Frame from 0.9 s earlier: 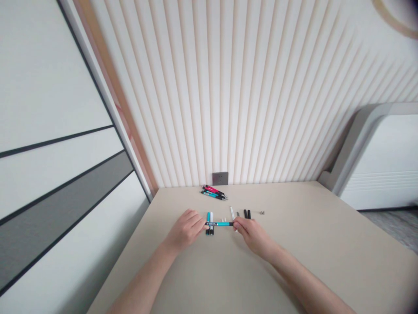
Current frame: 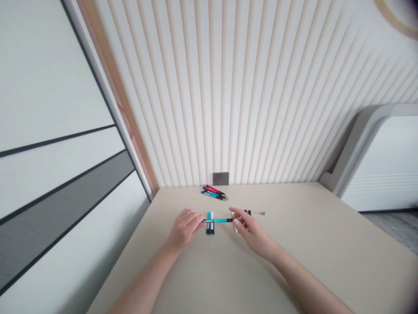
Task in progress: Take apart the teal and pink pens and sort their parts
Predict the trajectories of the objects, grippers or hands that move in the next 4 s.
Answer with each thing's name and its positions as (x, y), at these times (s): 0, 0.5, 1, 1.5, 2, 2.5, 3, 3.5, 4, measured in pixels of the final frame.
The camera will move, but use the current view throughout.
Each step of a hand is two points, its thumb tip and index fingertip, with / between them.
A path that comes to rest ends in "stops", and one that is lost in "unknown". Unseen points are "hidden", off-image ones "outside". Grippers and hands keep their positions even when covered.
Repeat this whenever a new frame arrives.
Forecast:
teal pen barrel: (215, 221) (217, 227) (217, 227) (212, 225) (207, 233) (207, 228) (197, 207) (200, 210) (201, 211)
black pen grip: (231, 221) (234, 230) (234, 228) (235, 233) (235, 238) (236, 239) (240, 235) stops
white ink refill: hidden hidden hidden (224, 229) (224, 238) (225, 237) hidden hidden hidden
small white plastic click piece: hidden hidden hidden hidden hidden (217, 239) (207, 237) (203, 250) (197, 266)
silver pen tip: (240, 226) (242, 233) (242, 230) hidden hidden hidden (249, 237) stops
left hand: (205, 225)/(206, 222) (207, 227)/(208, 224) (205, 225)/(204, 229) (199, 220)/(203, 222) (199, 223)/(197, 231) (200, 222)/(199, 229) (195, 211)/(198, 207) (201, 219)/(203, 216) (204, 222)/(206, 224)
right hand: (233, 222)/(229, 216) (228, 234)/(229, 233) (229, 229)/(228, 229) (228, 230)/(227, 238) (231, 239)/(230, 243) (232, 238)/(227, 237) (215, 247)/(208, 238) (210, 251)/(205, 244) (210, 259)/(200, 253)

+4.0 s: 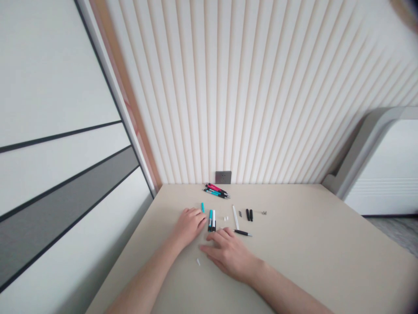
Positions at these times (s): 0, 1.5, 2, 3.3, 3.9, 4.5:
small white plastic click piece: (199, 262) hidden (232, 213) (226, 216) (225, 215) (224, 212)
left hand: (206, 219)/(207, 221) (206, 220)/(212, 219) (213, 233)/(216, 221) (211, 233)/(215, 219) (210, 231)/(216, 226) (209, 231)/(216, 226)
right hand: (211, 255)/(201, 249) (217, 248)/(207, 245) (236, 216)/(231, 216) (230, 219)/(225, 215) (230, 219)/(225, 215) (236, 212)/(230, 212)

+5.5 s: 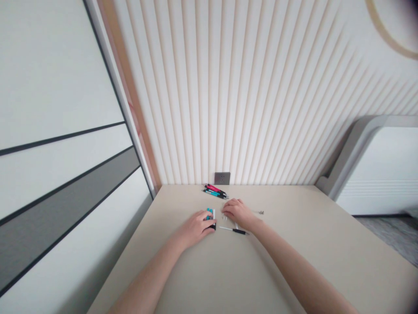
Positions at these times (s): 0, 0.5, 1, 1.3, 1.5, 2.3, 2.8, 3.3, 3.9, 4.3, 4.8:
black pen grip: (239, 231) (239, 231) (239, 231) (239, 231) (239, 231) (236, 232) (225, 229) (221, 224) stops
white ink refill: (227, 229) (227, 229) (227, 229) (227, 229) (227, 229) (227, 232) (229, 220) (250, 206) (235, 226) (233, 229) hidden
left hand: (214, 231)/(219, 224) (214, 230)/(218, 224) (213, 230)/(217, 223) (213, 231)/(217, 224) (213, 231)/(217, 224) (213, 231)/(217, 219) (226, 238)/(222, 234) (220, 229)/(218, 230) stops
right hand: (225, 213)/(223, 214) (235, 214)/(230, 215) (232, 218)/(225, 213) (231, 218)/(224, 213) (232, 219)/(224, 212) (235, 232)/(236, 236) (227, 226)/(227, 229) (247, 207)/(246, 206) (241, 220)/(236, 221) (235, 225)/(232, 225) (237, 224)/(234, 223)

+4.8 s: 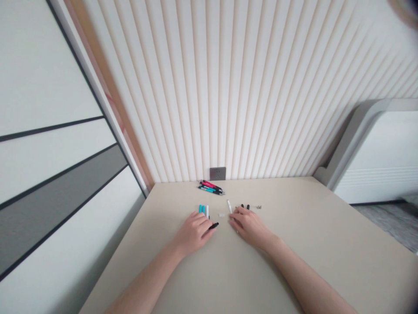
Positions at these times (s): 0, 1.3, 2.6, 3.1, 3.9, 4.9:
right hand: (232, 221)/(230, 220) (232, 226)/(230, 222) (248, 207)/(247, 213) (247, 213)/(245, 210) (247, 214)/(243, 207) (221, 233)/(222, 236)

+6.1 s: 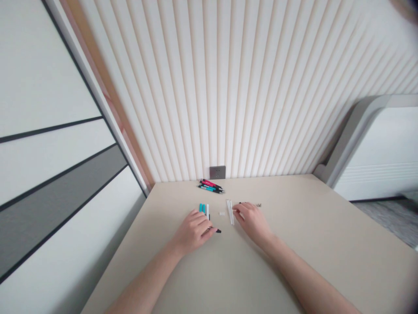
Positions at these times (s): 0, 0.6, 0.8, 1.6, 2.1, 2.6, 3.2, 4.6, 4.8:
black pen grip: (216, 230) (216, 232) (217, 232) (217, 233) (217, 234) (215, 222) (218, 222) (225, 218) (226, 216)
left hand: (215, 228)/(211, 231) (215, 229)/(211, 233) (215, 229)/(210, 233) (215, 230)/(209, 234) (215, 230)/(209, 234) (214, 224)/(213, 224) (213, 223)/(216, 221) (212, 222)/(216, 220) (211, 221)/(216, 216)
right hand: (236, 211)/(233, 212) (239, 204)/(237, 205) (244, 203)/(241, 206) (241, 209)/(237, 210) (239, 209)/(234, 211) (233, 213)/(229, 211) (224, 223)/(223, 226) (226, 221)/(221, 218) (228, 220)/(222, 215)

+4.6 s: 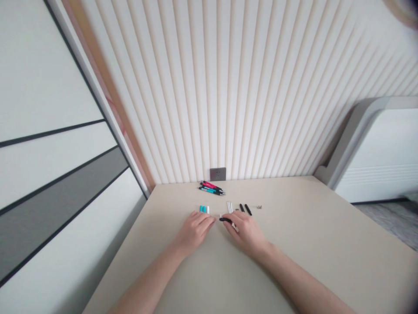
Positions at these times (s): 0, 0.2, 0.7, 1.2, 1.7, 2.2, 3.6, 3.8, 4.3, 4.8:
black pen grip: (226, 220) (227, 218) (229, 220) (248, 209) (246, 208) (245, 210) (244, 211) (245, 210) (247, 211) (248, 212)
right hand: (226, 223)/(222, 220) (229, 222)/(223, 216) (228, 220)/(224, 219) (247, 209)/(246, 208) (247, 209)/(244, 208) (245, 213)/(242, 207) (241, 210)/(240, 210) (242, 208)/(242, 213) (245, 210)/(246, 212) (247, 210)/(247, 213)

